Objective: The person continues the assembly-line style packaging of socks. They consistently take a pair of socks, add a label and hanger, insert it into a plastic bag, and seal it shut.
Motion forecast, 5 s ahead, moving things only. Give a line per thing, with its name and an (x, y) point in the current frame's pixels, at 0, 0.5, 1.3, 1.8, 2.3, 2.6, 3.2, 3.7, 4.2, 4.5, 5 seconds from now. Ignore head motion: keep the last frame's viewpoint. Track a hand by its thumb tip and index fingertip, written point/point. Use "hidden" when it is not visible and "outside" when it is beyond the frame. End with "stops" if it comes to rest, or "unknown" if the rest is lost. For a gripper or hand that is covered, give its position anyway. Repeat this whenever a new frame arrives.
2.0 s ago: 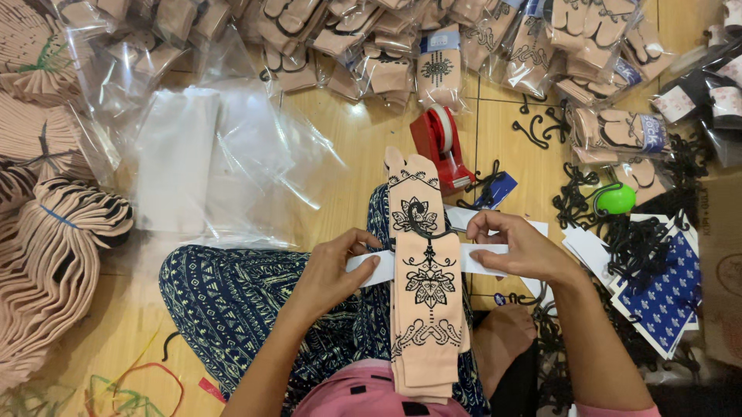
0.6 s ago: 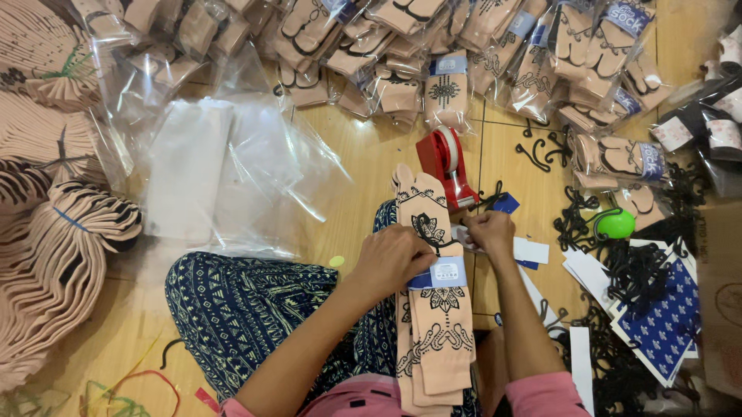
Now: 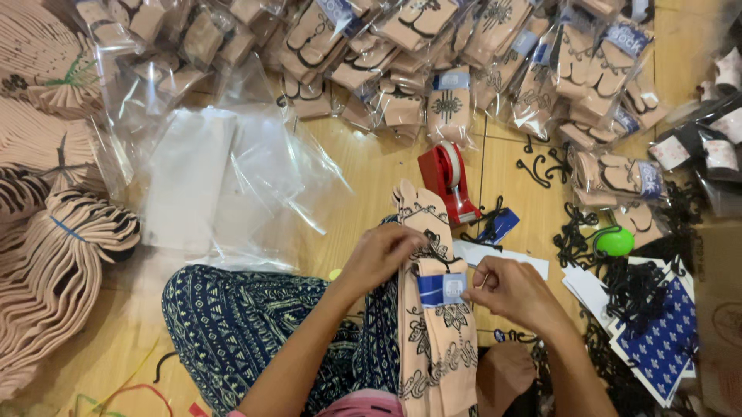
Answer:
peach patterned sock pair: (446, 330) (441, 319) (443, 320) (455, 317) (439, 315) (453, 328) (459, 342) (443, 309) (411, 264) (408, 272) (458, 366)
blue and white paper label: (442, 288) (434, 286) (421, 279) (446, 270) (431, 267) (434, 283) (436, 302) (425, 260) (370, 241) (377, 238) (448, 340)
clear plastic bag: hidden (282, 168) (371, 258) (314, 246) (385, 280) (348, 279) (359, 223) (393, 244) (395, 253) (401, 269) (462, 366)
black plastic sock hanger: (434, 244) (430, 241) (424, 235) (424, 234) (424, 233) (421, 248) (407, 269) (396, 238) (349, 239) (362, 236) (435, 306)
left hand: (420, 239)/(428, 237) (319, 198)/(321, 189) (388, 299)/(377, 287) (330, 269)/(331, 249) (411, 344)/(393, 294) (361, 293)/(376, 303) (414, 322)/(410, 287) (411, 268)/(395, 252) (438, 322)/(434, 315) (451, 350)/(450, 349) (437, 320)/(424, 295)
right hand: (466, 296)/(477, 289) (432, 302)/(448, 265) (433, 293)/(437, 307) (474, 298)/(443, 292) (425, 315)/(421, 307) (460, 307)/(446, 306) (451, 314)/(446, 271) (453, 341)/(452, 310) (443, 310)/(463, 250) (458, 259)/(441, 265) (438, 288)/(452, 309)

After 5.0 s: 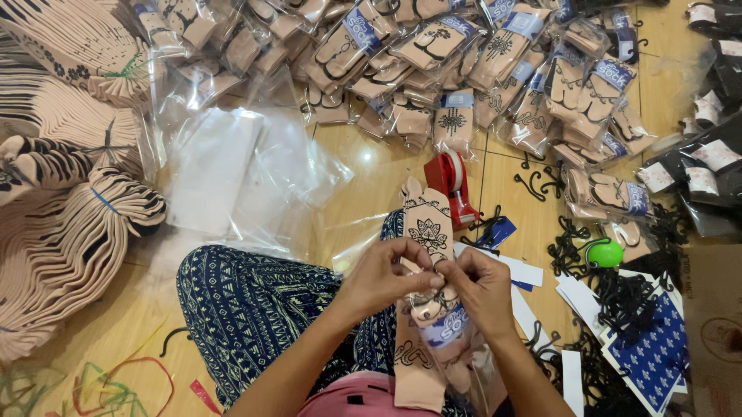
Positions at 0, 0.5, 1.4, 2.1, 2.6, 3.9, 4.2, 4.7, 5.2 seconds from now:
peach patterned sock pair: (454, 353) (449, 340) (432, 274) (424, 226) (430, 224) (580, 78) stops
peach patterned sock pair: (422, 313) (422, 313) (422, 313) (422, 313) (422, 313) (424, 292) (429, 283) (420, 290) (420, 291)
blue and white paper label: (445, 328) (441, 330) (372, 238) (423, 188) (434, 188) (604, 32) hidden hidden hidden
clear plastic bag: (458, 353) (454, 346) (453, 282) (424, 226) (429, 228) (580, 78) stops
black plastic sock hanger: (436, 276) (430, 288) (353, 224) (423, 160) hidden hidden hidden hidden hidden
left hand: (437, 283)/(426, 264) (432, 297)/(416, 283) (420, 268)/(355, 186) (405, 257)/(411, 260) (412, 237)/(410, 256) (439, 272)/(447, 250) (429, 267)/(433, 256) (424, 265)/(438, 266) (425, 265)/(436, 264)
right hand: (439, 261)/(451, 282) (437, 270)/(443, 292) (507, 234)/(512, 262) (447, 266)/(444, 268) (466, 233)/(469, 241) (426, 195)/(431, 203) (462, 181)/(458, 170) (423, 206)/(432, 183) (439, 191)/(435, 190)

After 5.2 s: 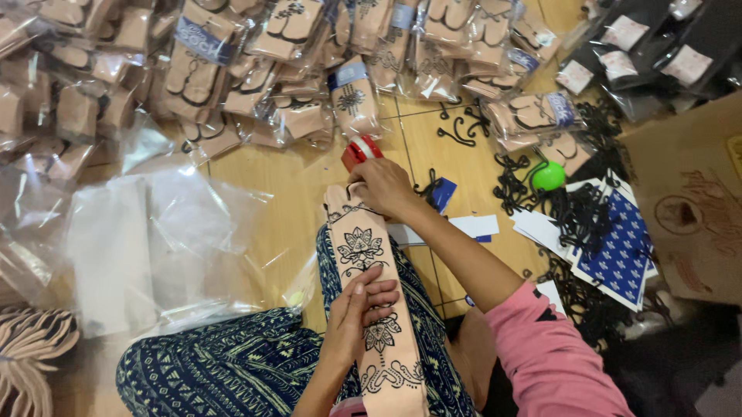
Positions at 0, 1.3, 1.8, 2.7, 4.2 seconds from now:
peach patterned sock pair: (373, 301) (382, 311) (393, 319) (351, 323) (388, 341)
blue and white paper label: hidden (424, 236) (424, 236) (424, 236) (386, 300)
black plastic sock hanger: hidden (456, 201) (416, 210) (321, 274) (357, 264)
bright green ball: (547, 176) (502, 196) (492, 225) stops
left hand: (360, 283)/(378, 269) (370, 283)/(374, 269) (388, 278)/(383, 302) (343, 331)/(310, 271) (339, 317)/(356, 297)
right hand: (356, 188)/(352, 187) (456, 208)/(458, 199) (419, 226)/(415, 221) (397, 234)/(395, 223) (410, 303)/(403, 279)

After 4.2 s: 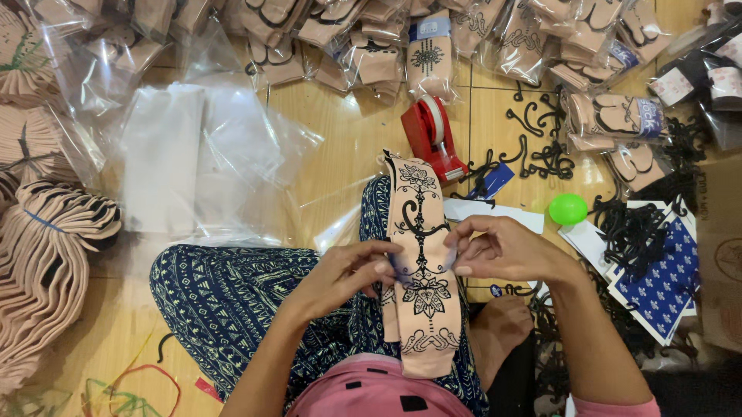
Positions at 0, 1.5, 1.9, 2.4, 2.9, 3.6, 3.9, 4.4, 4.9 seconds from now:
peach patterned sock pair: (424, 303) (429, 297) (429, 303) (432, 300) (432, 302) (483, 290) (451, 271) (427, 277) (453, 305)
blue and white paper label: (423, 266) (450, 255) (429, 260) (430, 259) (429, 260) (481, 230) (439, 218) (430, 218) (441, 251)
clear plastic bag: hidden hidden hidden hidden hidden hidden (362, 337) (394, 224) (325, 260)
black plastic sock hanger: (415, 220) (420, 216) (420, 218) (420, 213) (419, 219) (475, 188) (457, 189) (425, 190) (417, 217)
left hand: (389, 267)/(402, 253) (418, 241)/(411, 246) (416, 243)/(410, 247) (416, 243)/(406, 248) (413, 247)/(404, 253) (346, 202)/(361, 180) (370, 294)/(403, 280) (399, 263)/(384, 224) (329, 245)/(333, 262)
right hand: (455, 273)/(449, 249) (480, 243)/(478, 226) (440, 249)/(434, 233) (431, 244)/(434, 208) (451, 262)/(465, 230) (493, 251)/(501, 189) (476, 235)/(440, 237) (423, 251)/(424, 235) (458, 265)/(473, 192)

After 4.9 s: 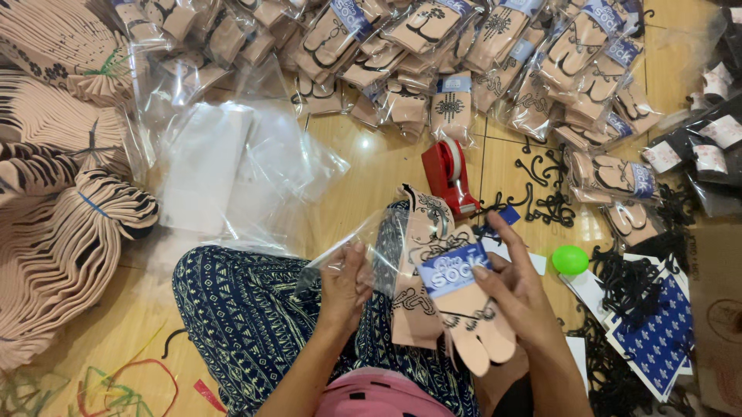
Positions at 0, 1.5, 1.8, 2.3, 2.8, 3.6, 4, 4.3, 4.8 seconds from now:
peach patterned sock pair: (467, 310) (437, 293) (440, 284) (391, 234) (457, 325) (460, 329) (458, 323) (455, 323) (440, 269)
blue and white paper label: (454, 269) (426, 244) (425, 233) (356, 211) (444, 297) (451, 319) (449, 323) (446, 320) (378, 237)
clear plastic bag: (354, 261) (401, 218) (398, 218) (385, 231) (463, 331) (468, 341) (466, 335) (465, 335) (457, 279)
black plastic sock hanger: (441, 229) (410, 213) (397, 208) hidden hidden (428, 274) (430, 286) (427, 271) (349, 220)
left hand: (359, 246)/(360, 264) (415, 240)/(396, 190) (419, 249)/(410, 239) (394, 242)/(384, 242) (440, 265)/(433, 234) (430, 287)/(426, 258) (434, 290)/(415, 277) (428, 279)/(420, 275) (399, 241)/(336, 180)
right hand: (476, 272)/(491, 214) (428, 273)/(428, 278) (451, 291)/(463, 246) (441, 255)/(437, 234) (437, 239)/(430, 247) (440, 252)/(460, 286) (438, 260)/(456, 291) (433, 269)/(442, 282) (509, 245)/(500, 261)

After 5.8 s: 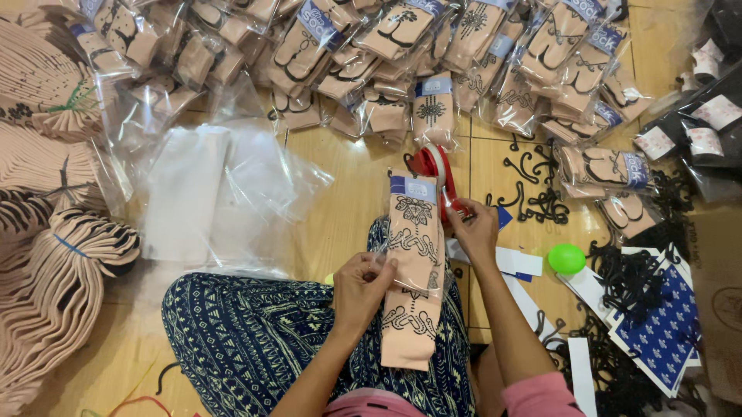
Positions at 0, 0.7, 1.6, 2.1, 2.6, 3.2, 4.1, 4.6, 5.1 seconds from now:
peach patterned sock pair: (413, 232) (427, 238) hidden hidden hidden hidden hidden hidden hidden
peach patterned sock pair: (410, 319) (410, 319) (414, 288) (416, 291) (409, 321) (416, 332) (438, 339) (426, 328) (425, 338)
blue and white paper label: (413, 189) (435, 199) hidden hidden hidden hidden hidden hidden hidden
blue and white paper label: hidden hidden (477, 289) (477, 289) (477, 289) (477, 289) (477, 289) (503, 276) (420, 257)
black plastic sock hanger: hidden hidden hidden hidden (454, 270) (424, 247) (389, 289) (409, 259) (414, 267)
left hand: (396, 263)/(394, 280) (407, 264)/(398, 278) (407, 326)/(401, 316) (418, 345)/(391, 287) (405, 287)/(412, 278) (428, 279)/(417, 303) (403, 333)/(404, 280) (409, 281)/(403, 266) (408, 290)/(402, 273)
right hand: (448, 212)/(462, 202) (423, 270)/(436, 265) (420, 209)/(423, 236) (422, 207)/(429, 188) (453, 275)/(447, 268) (432, 258)/(423, 248) (452, 243)/(451, 239) (455, 256)/(452, 242) (476, 247)/(477, 234)

